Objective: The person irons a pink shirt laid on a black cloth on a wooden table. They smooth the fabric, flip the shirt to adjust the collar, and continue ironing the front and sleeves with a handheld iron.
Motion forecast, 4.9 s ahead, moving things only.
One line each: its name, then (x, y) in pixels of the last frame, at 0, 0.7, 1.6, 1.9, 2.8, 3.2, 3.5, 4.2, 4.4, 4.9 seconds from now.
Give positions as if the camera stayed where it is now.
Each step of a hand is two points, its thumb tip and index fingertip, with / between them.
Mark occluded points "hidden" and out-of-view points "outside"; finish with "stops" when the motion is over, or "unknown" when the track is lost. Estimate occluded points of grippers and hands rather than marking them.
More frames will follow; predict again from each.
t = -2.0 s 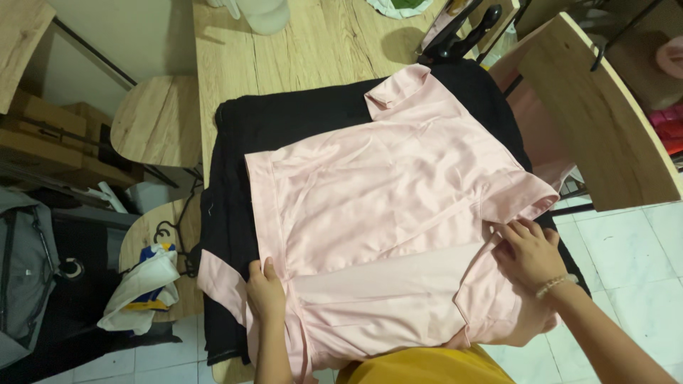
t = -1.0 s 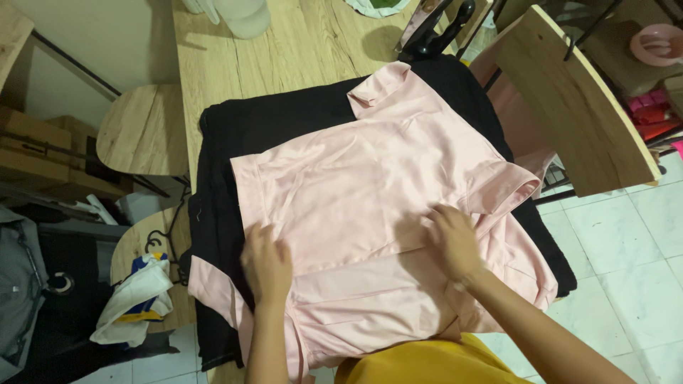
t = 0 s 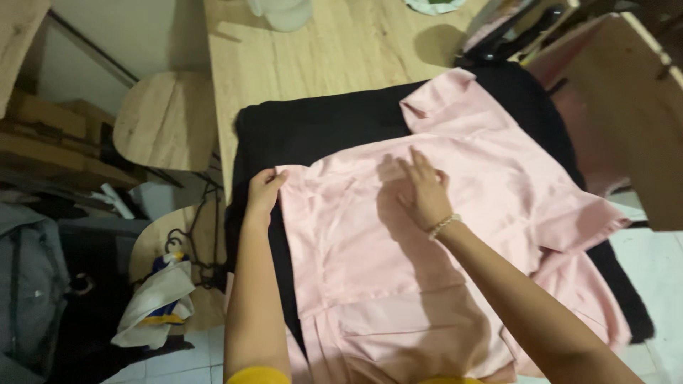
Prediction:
pink shirt: (432, 237) (420, 235) (417, 229) (418, 230) (418, 235) (418, 233) (418, 234) (424, 234) stops
left hand: (284, 173)/(284, 174) (288, 185)/(274, 190) (291, 183)/(270, 189) (291, 183)/(270, 189) (288, 182)/(268, 190) (287, 182)/(267, 190) (286, 181)/(267, 189) (308, 193)/(290, 182) (355, 239)/(348, 209) (308, 247)/(287, 223)
right hand: (400, 194)/(400, 162) (318, 196)/(318, 166) (456, 161)/(461, 137) (402, 208)/(407, 174) (547, 142)/(543, 151) (535, 155)/(540, 162) (527, 153)/(535, 144) (403, 216)/(407, 196) (417, 240)/(431, 202) (512, 207)/(540, 177)

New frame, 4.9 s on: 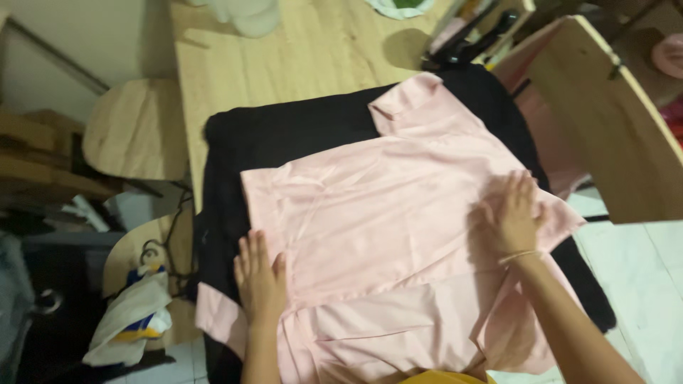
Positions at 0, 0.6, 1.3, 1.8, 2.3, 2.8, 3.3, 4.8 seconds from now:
pink shirt: (397, 235) (411, 236) (400, 239) (400, 236) (399, 242) stops
black corded clothes iron: (466, 36) (466, 36) (466, 36) (466, 36) (466, 36) (468, 28) (469, 8) (411, 237)
left hand: (282, 255)/(258, 231) (284, 253)/(267, 230) (288, 246)/(270, 229) (297, 214)/(271, 192) (298, 214)/(270, 192) (299, 213)/(270, 193) (298, 214)/(269, 193) (291, 248)/(276, 229)
right hand: (483, 205)/(508, 175) (259, 224)/(244, 198) (301, 224)/(292, 189) (438, 160)/(447, 127) (498, 99)/(537, 77) (474, 45)/(488, 33) (489, 9)/outside (393, 235)/(422, 208)

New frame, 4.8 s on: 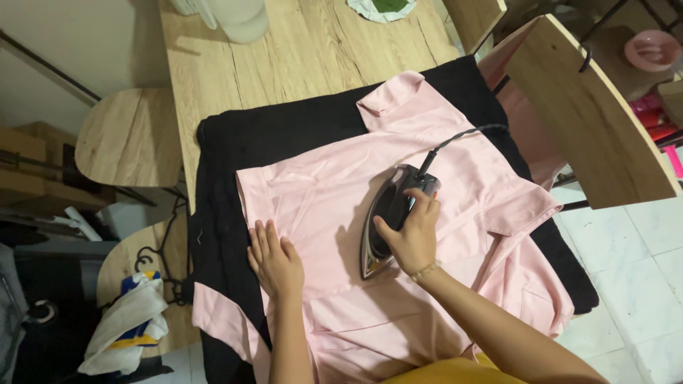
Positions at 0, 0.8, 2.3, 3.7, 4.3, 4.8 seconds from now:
black corded clothes iron: (395, 217) (412, 173) (426, 250) (445, 223) (449, 145) (441, 204)
right hand: (380, 221)/(407, 193) (417, 165)/(425, 142) (435, 248)/(436, 207) (449, 228)/(458, 185) (448, 141)/(468, 101) (445, 206)/(462, 166)

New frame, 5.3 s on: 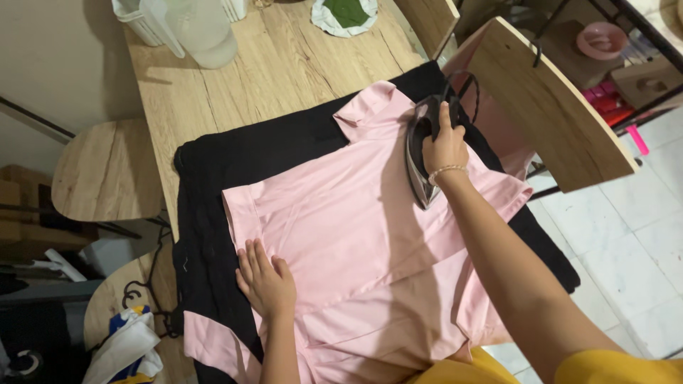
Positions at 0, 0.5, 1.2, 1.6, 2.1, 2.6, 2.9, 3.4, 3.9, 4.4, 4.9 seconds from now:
black corded clothes iron: (429, 147) (421, 204) (457, 161) (415, 190) (429, 177) (457, 156) (408, 189) (404, 195) (458, 157) (482, 148) (500, 120)
right hand: (429, 140)/(446, 102) (436, 194)/(429, 165) (466, 160)/(446, 149) (420, 194)/(399, 180) (436, 179)/(420, 163) (462, 154)/(453, 145) (412, 194)/(399, 179) (408, 198)/(392, 183) (468, 152)/(459, 142) (491, 137)/(481, 125) (514, 106)/(519, 99)

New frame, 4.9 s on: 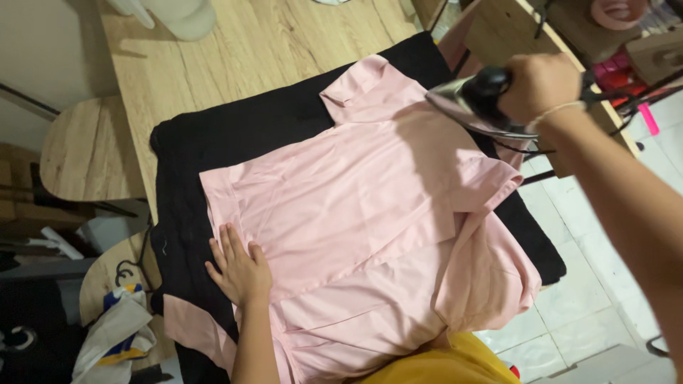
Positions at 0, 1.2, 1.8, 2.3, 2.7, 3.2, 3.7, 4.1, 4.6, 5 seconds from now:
black corded clothes iron: (491, 105) (402, 323) (321, 374) (244, 293) (234, 280) (237, 300) (251, 299) (259, 299) (261, 297) (260, 304)
left hand: (252, 244)/(228, 225) (250, 309)/(237, 285) outside/(196, 376) (199, 319)/(178, 300) (189, 312)/(165, 303) (205, 326)/(191, 302) (250, 317)/(269, 285) (271, 316)/(276, 279) (274, 316)/(280, 280) (271, 322)/(277, 284)
right hand: (506, 89)/(512, 82) (392, 314)/(406, 276) (309, 360)/(319, 319) (223, 276)/(227, 241) (220, 257)/(222, 233) (280, 286)/(275, 264) (397, 371)/(401, 347) (463, 355)/(465, 341) (486, 366)/(490, 358) outside/(516, 376)

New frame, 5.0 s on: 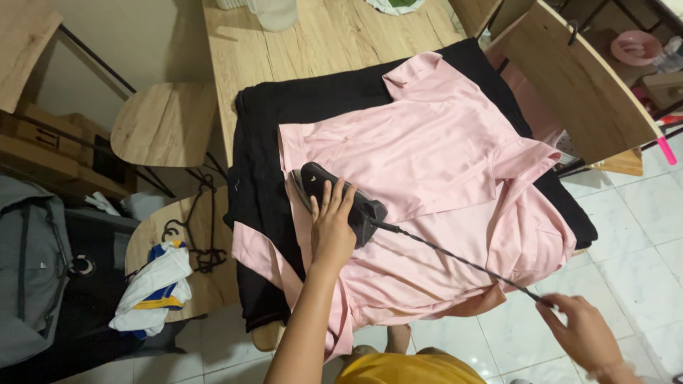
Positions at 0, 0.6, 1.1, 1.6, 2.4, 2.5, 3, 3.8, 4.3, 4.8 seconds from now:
black corded clothes iron: (336, 203) (330, 197) (309, 175) (308, 155) (310, 164) (307, 155) (308, 153) (311, 193) (307, 143) (315, 198)
left hand: (342, 222)/(354, 185) (262, 232)/(248, 213) (269, 225)/(238, 216) stops
right hand: (538, 306)/(543, 302) (331, 189)/(329, 153) (299, 149)/(302, 131) (295, 133)/(296, 108) (296, 139)/(300, 118) (294, 131)/(298, 110) (294, 127)/(300, 105) (301, 171)/(306, 148) (296, 117)/(300, 94) (306, 177)/(309, 151)

